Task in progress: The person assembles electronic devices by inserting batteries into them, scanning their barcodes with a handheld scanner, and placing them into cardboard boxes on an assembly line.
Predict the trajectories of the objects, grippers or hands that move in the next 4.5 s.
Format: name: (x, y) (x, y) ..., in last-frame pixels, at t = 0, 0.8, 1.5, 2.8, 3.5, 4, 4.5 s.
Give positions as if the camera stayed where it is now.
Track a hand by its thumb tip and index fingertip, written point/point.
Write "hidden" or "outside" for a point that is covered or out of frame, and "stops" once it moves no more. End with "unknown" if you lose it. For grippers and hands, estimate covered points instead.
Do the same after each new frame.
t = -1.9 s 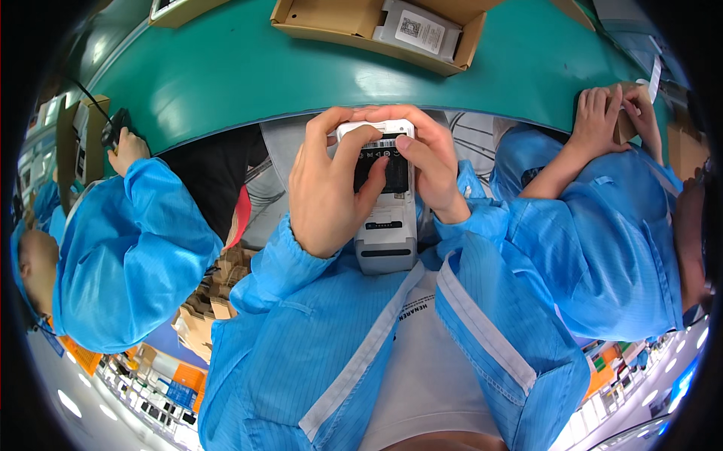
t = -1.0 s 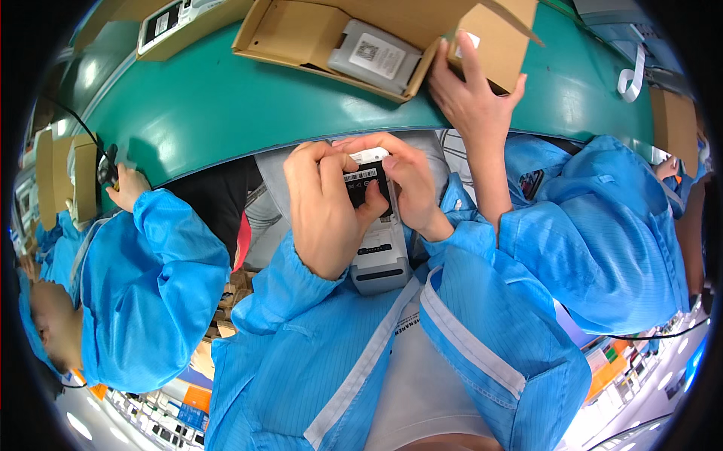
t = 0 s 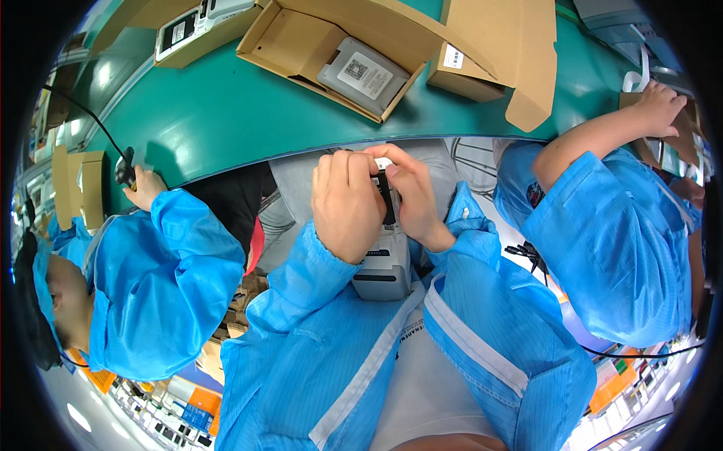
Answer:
white and grey handheld terminal: (384, 235) (371, 230) (360, 230) (312, 32) (176, 58) stops
black battery: (383, 196) (345, 49) (360, 63) hidden hidden hidden hidden
brown cardboard box: (331, 61) (331, 61) (331, 61) (318, 47) (190, 64) stops
brown cardboard box: (494, 54) (494, 54) (494, 54) (494, 54) (494, 54) (450, 19) (389, 27)
white and grey handheld terminal: hidden hidden hidden hidden hidden (449, 23) (395, 32)
left hand: (361, 183)/(371, 163) (323, 47)/(314, 24) (387, 277)/(416, 274) (315, 78)/(304, 40) (206, 81)/(195, 71) (373, 15)/(360, 3) (390, 46)/outside
right hand: (389, 169)/(362, 161) (380, 161)/(354, 157) (373, 156)/(347, 150) (369, 109)/(417, 51) (494, 131)/(535, 104) (489, 82)/(501, 37) (460, 50)/(470, 13)

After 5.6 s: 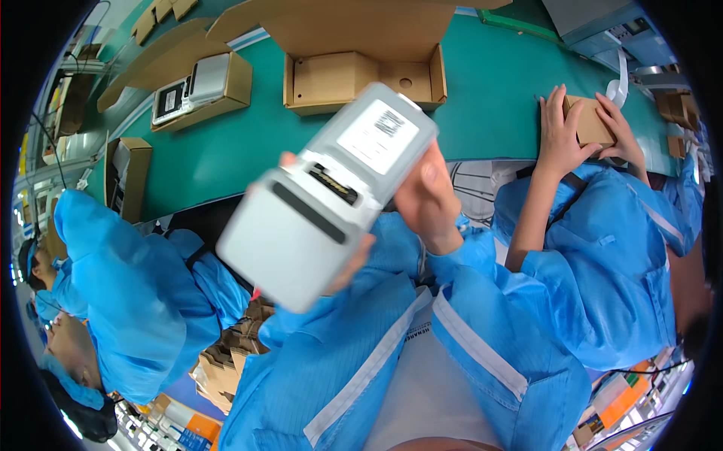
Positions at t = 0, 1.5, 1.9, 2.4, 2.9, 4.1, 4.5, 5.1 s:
white and grey handheld terminal: (330, 194) (381, 241) (389, 230) (389, 231) (373, 227) (394, 229) (419, 211) (395, 74)
grey battery cover with QR label: (380, 133) (380, 211) (333, 65) (393, 104) (398, 109) (398, 109) (398, 109) hidden
black battery: hidden hidden (379, 208) (386, 207) (386, 209) (390, 86) (400, 95) hidden
left hand: (365, 223)/(317, 172) (359, 214)/(358, 175) (287, 83)/(283, 78) (355, 85)/(347, 77) (368, 210)/(374, 187) (374, 76)/(359, 61) (365, 201)/(425, 165) (381, 110)/(425, 43)
right hand: (421, 168)/(413, 103) (384, 218)/(362, 174) (390, 208)/(364, 168) (390, 209)/(370, 165) (387, 215)/(367, 167) (408, 178)/(372, 165) (408, 151)/(364, 154) (443, 151)/(419, 132)

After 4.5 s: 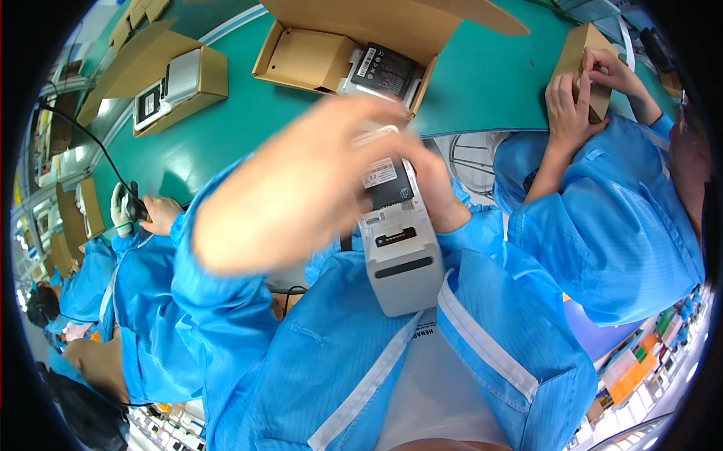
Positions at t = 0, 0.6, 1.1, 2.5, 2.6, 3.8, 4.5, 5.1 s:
brown cardboard box: (342, 59) (342, 59) (327, 71) (161, 117) stops
white and grey handheld terminal: (394, 223) (336, 58) (336, 60) (169, 92) stops
brown cardboard box: (585, 68) (585, 68) (585, 68) (473, 8) (455, 8) (330, 61) (279, 68) (279, 68)
white and grey handheld terminal: hidden hidden hidden hidden hidden (358, 84) (323, 214) (386, 231)
grey battery cover with QR label: hidden hidden hidden hidden hidden hidden (333, 141) (364, 203)
left hand: (349, 193)/(412, 151) (359, 92)/(399, 12) (329, 97)/(335, 57) (444, 45)/(441, 12) (419, 39)/(414, 8) (355, 96)/(392, 37) (282, 263)/(260, 239) (370, 222)/(338, 167)
right hand: (396, 131)/(349, 137) (435, 128)/(408, 109) (391, 94)/(428, 48) (453, 141)/(448, 132) (458, 139)/(455, 128) (410, 74)/(415, 41) (404, 159)/(398, 81) (381, 175)/(374, 125)

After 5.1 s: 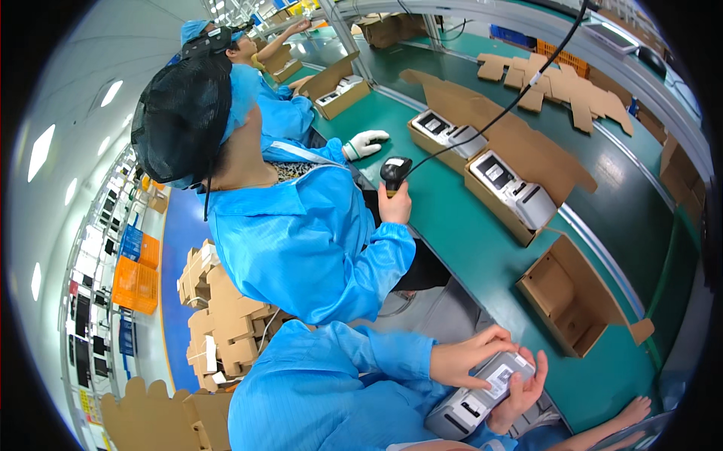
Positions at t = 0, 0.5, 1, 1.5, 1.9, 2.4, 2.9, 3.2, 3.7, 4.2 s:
grey battery cover with QR label: (503, 377) (502, 378) (506, 382) (575, 321) (595, 304) (582, 314) stops
left hand: (484, 385)/(514, 349) (494, 376)/(514, 350) (497, 380)/(521, 358) (559, 317)/(561, 303) (590, 318)/(586, 308) (566, 329)/(568, 318) (500, 385)/(519, 365) (501, 384)/(519, 365) (510, 378)/(520, 364) (519, 368)/(520, 359)
right hand: (517, 374)/(539, 350) (514, 376)/(534, 354) (514, 383)/(536, 357) (527, 388)/(537, 360) (525, 385)/(538, 361) (524, 382)/(537, 359) (521, 378)/(534, 354) stops

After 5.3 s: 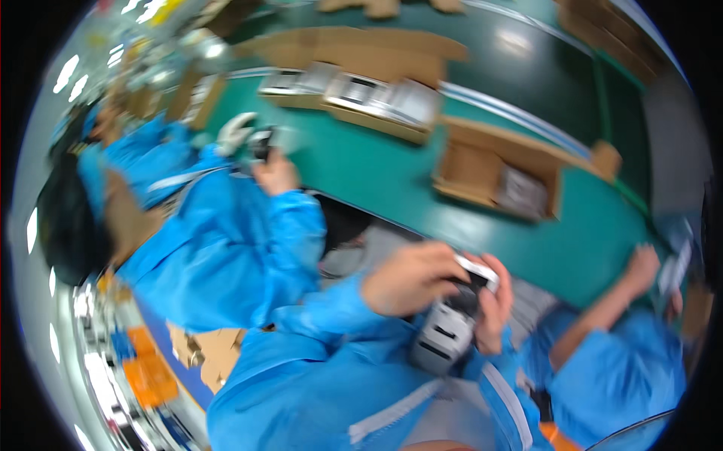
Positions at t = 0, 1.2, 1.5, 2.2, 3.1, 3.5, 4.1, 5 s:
brown cardboard box: (499, 175) (499, 175) (499, 175) (499, 175) (499, 175) (499, 175) (499, 175) (484, 153)
white and grey handheld terminal: (454, 316) (464, 308) (458, 312) (510, 209) (504, 165) stops
black battery: (465, 291) (515, 195) (515, 195) hidden hidden hidden hidden hidden
left hand: (452, 291)/(462, 277) (477, 320)/(486, 310) (238, 167)/(256, 159) (511, 262)/(562, 201) (529, 198)/(551, 165) (522, 205)/(542, 177) (460, 178)/(459, 174) (443, 191)/(447, 174)
right hand: (483, 292)/(486, 253) (492, 283)/(489, 254) (504, 275)/(485, 253) (526, 271)/(508, 247) (506, 272)/(497, 251) (505, 272)/(495, 253) (561, 242)/(573, 225) (532, 225)/(562, 211)

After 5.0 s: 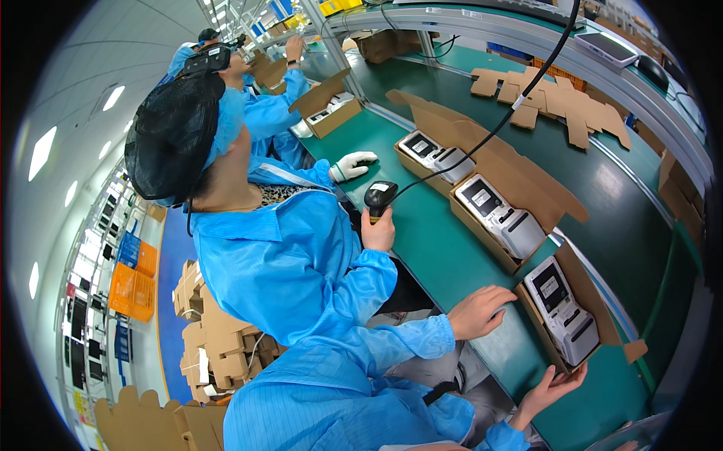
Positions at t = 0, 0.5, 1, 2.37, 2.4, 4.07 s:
brown cardboard box: (560, 312) (560, 311) (559, 307) (544, 292) stops
white and grey handheld terminal: (561, 310) (560, 309) (559, 305) (549, 284) stops
right hand: (556, 367)/(586, 363) (555, 367)/(587, 360) (554, 365)/(586, 356) (538, 370)/(567, 345) (536, 369)/(566, 342) (546, 370)/(551, 358)

